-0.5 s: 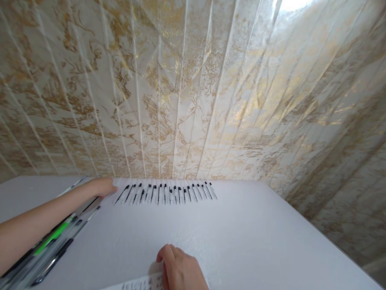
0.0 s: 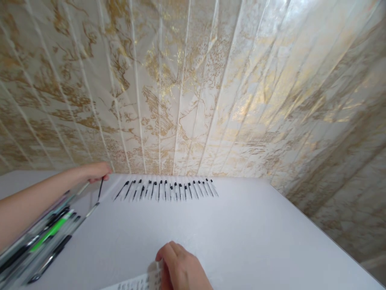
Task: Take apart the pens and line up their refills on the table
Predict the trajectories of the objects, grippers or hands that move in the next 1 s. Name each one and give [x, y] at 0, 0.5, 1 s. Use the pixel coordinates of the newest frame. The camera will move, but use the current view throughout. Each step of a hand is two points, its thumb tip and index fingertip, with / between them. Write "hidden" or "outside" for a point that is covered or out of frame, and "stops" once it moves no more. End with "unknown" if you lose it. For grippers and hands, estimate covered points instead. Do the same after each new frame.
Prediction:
right hand: [169, 277]/[157, 264] [167, 271]/[155, 269] [176, 270]/[158, 261]

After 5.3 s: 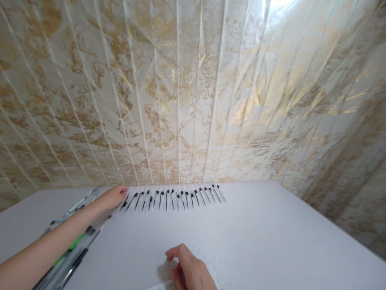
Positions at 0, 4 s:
left hand: [132, 193]/[131, 191] [97, 230]/[98, 232]
right hand: [181, 277]/[167, 261] [189, 276]/[176, 270]

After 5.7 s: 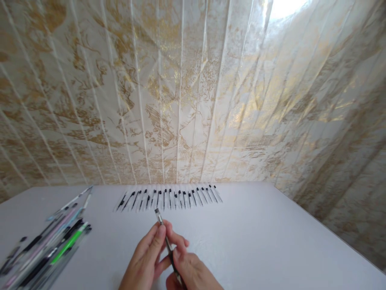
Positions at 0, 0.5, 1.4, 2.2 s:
clear pen with black grip: [168, 244] [186, 242] [199, 226] [203, 221]
left hand: [164, 224]/[172, 232] [184, 242]/[189, 240] [181, 243]/[176, 257] [181, 237]/[179, 266]

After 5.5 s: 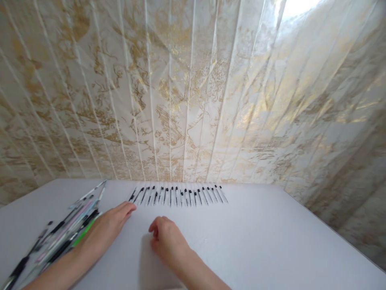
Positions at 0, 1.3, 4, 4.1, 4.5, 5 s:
clear pen with black grip: hidden [122, 217] [115, 225] stops
frosted white pen: hidden hidden hidden [148, 236] [160, 236] [168, 226]
right hand: [160, 242]/[150, 233] [135, 221]/[132, 207] [157, 232]/[148, 243] [158, 225]/[140, 244] [163, 233]/[162, 255] [166, 229]/[170, 245]

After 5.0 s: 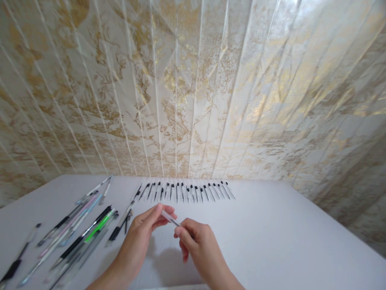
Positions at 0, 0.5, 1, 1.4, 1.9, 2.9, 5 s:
frosted white pen: [177, 225] [180, 224] [179, 230] [179, 230] [181, 237] [180, 233] [145, 227]
left hand: [162, 205]/[173, 213] [161, 203]/[173, 204] [160, 200]/[172, 202] [159, 201]/[171, 203] [159, 202]/[171, 203] [165, 217]/[175, 217] [142, 203]/[143, 200]
right hand: [175, 227]/[179, 244] [178, 227]/[188, 231] [182, 221]/[181, 241] [180, 227]/[183, 238] [182, 221]/[172, 243] [192, 240]/[189, 243] [144, 230]/[145, 238]

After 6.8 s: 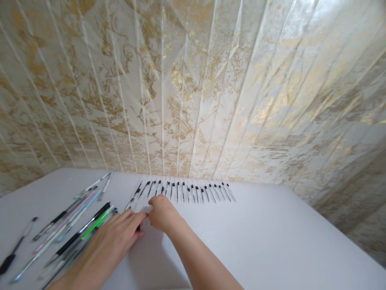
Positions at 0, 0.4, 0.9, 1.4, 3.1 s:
black ink refill: [140, 228] [137, 228] [130, 228] stops
small black pen cap: hidden [141, 225] [141, 225] [133, 229] [132, 227]
left hand: [136, 230]/[144, 226] [138, 232]/[144, 220] [135, 233]/[131, 210] [128, 228]/[131, 209] unknown
right hand: [150, 220]/[148, 205] [154, 220]/[148, 211] [147, 217]/[140, 209] [146, 218]/[136, 205] [192, 241]/[183, 234]

